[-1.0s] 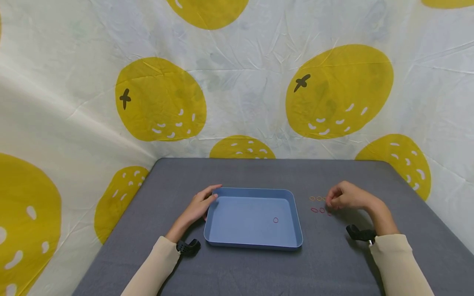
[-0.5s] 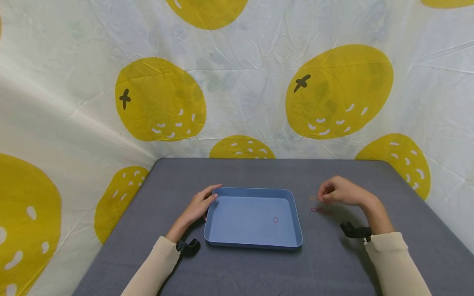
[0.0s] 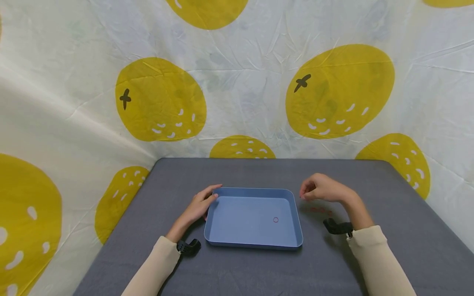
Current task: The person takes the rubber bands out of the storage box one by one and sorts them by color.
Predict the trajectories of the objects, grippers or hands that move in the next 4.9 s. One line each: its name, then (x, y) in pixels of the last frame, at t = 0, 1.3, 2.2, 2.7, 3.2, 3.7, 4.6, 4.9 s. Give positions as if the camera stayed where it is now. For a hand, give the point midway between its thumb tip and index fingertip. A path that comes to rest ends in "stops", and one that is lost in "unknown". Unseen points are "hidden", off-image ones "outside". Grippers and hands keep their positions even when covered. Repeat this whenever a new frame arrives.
small red rubber band: (276, 220) (276, 220) (276, 220) (276, 219) (273, 215) (271, 212) (280, 204) (289, 202)
right hand: (309, 199) (276, 213) (281, 220) (281, 219) (280, 213) (279, 211) (288, 203) (296, 201)

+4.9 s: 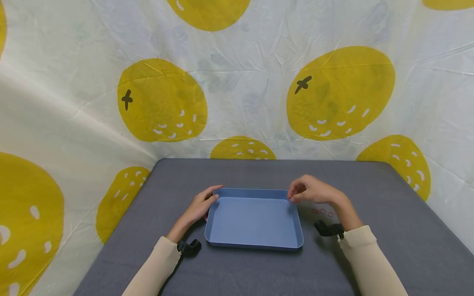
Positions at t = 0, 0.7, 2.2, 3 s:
small red rubber band: (290, 202) (318, 200) (339, 211) (340, 212)
right hand: (297, 201) (326, 199) (346, 211) (347, 212)

